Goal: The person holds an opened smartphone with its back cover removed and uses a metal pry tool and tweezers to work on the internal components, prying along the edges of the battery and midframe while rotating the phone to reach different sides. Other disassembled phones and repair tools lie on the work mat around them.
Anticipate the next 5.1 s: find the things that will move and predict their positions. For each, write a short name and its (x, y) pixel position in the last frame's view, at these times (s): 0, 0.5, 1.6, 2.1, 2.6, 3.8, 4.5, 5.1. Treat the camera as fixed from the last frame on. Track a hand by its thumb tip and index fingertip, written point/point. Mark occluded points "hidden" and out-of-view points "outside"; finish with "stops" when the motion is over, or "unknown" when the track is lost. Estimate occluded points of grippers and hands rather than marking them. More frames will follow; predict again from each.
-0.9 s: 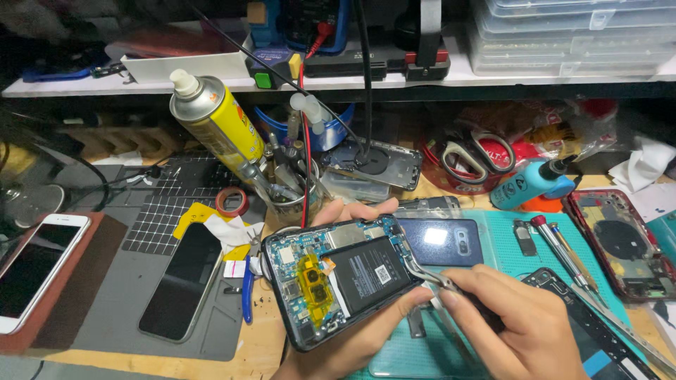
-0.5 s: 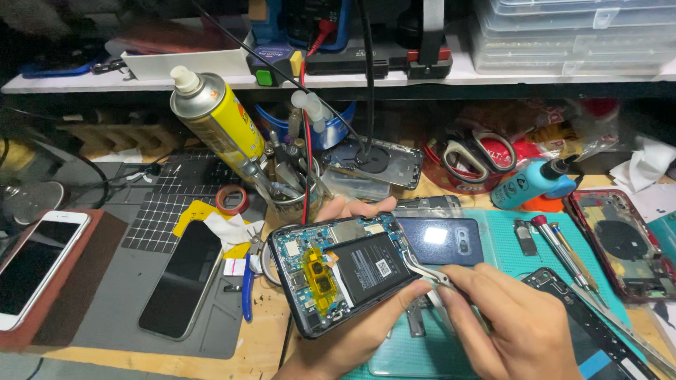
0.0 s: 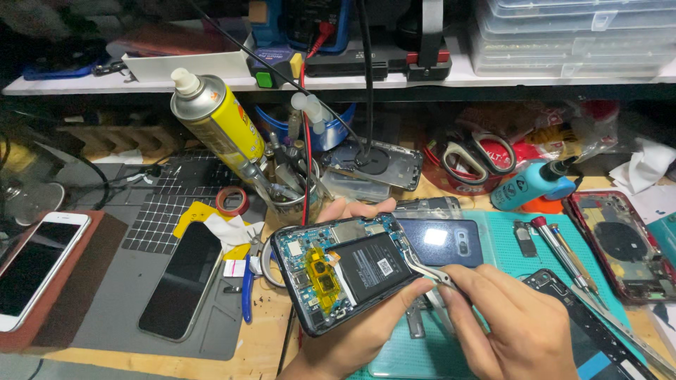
opened smartphone with yellow tape: (346, 270) (348, 270) (400, 277) (403, 282) (370, 262) (410, 293) (425, 290) (422, 291)
curved metal tweezers: (441, 278) (441, 277) (503, 245) (495, 244) (466, 271) (489, 314) stops
flat metal pry tool: (441, 313) (441, 313) (441, 313) (441, 313) (441, 313) (566, 218) (542, 254) (537, 291)
left hand: (429, 285)/(352, 201) (427, 285)/(349, 202) (413, 268)/(429, 267) (415, 270)/(434, 278) (387, 249)/(405, 249) (420, 297)/(443, 269) (433, 301)/(453, 255) (429, 291)/(446, 266)
right hand: (448, 292)/(448, 271) (448, 287)/(449, 268) (514, 264)/(502, 234) (501, 257)/(499, 242) (468, 283)/(486, 275) (505, 235)/(527, 216) (477, 248)/(486, 243) (460, 255)/(476, 250)

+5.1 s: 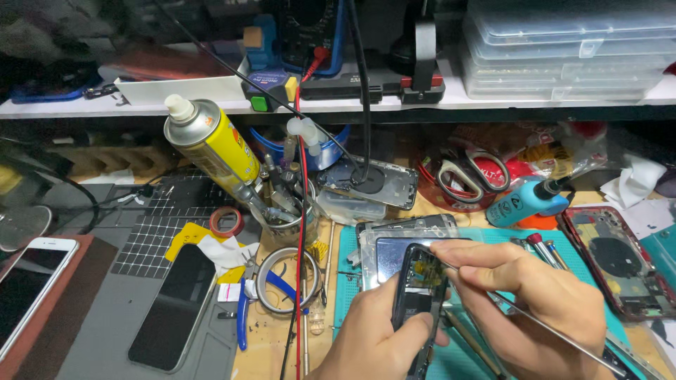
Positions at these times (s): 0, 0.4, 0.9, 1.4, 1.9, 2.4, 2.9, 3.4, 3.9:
opened smartphone with yellow tape: (418, 311) (413, 316) (413, 326) (416, 334) (414, 333) (407, 319) (406, 315) (403, 280) (406, 271)
flat metal pry tool: (533, 319) (540, 264) (530, 238) (521, 234) (528, 227) (564, 305) (518, 336) (461, 333) (428, 296)
left hand: (426, 312)/(442, 285) (410, 325)/(430, 299) (414, 346)/(436, 319) (425, 330)/(444, 320) (417, 316)/(444, 317) (404, 290)/(440, 304) (407, 283)/(441, 296) (400, 251)/(421, 249) (403, 240)/(423, 244)
right hand: (455, 275)/(471, 271) (467, 272)/(470, 265) (472, 269)/(475, 286) (474, 265)/(484, 277) (470, 263)/(473, 254) (476, 306)/(484, 291) (455, 318)/(466, 304) (426, 271)/(433, 246) (419, 248)/(425, 238)

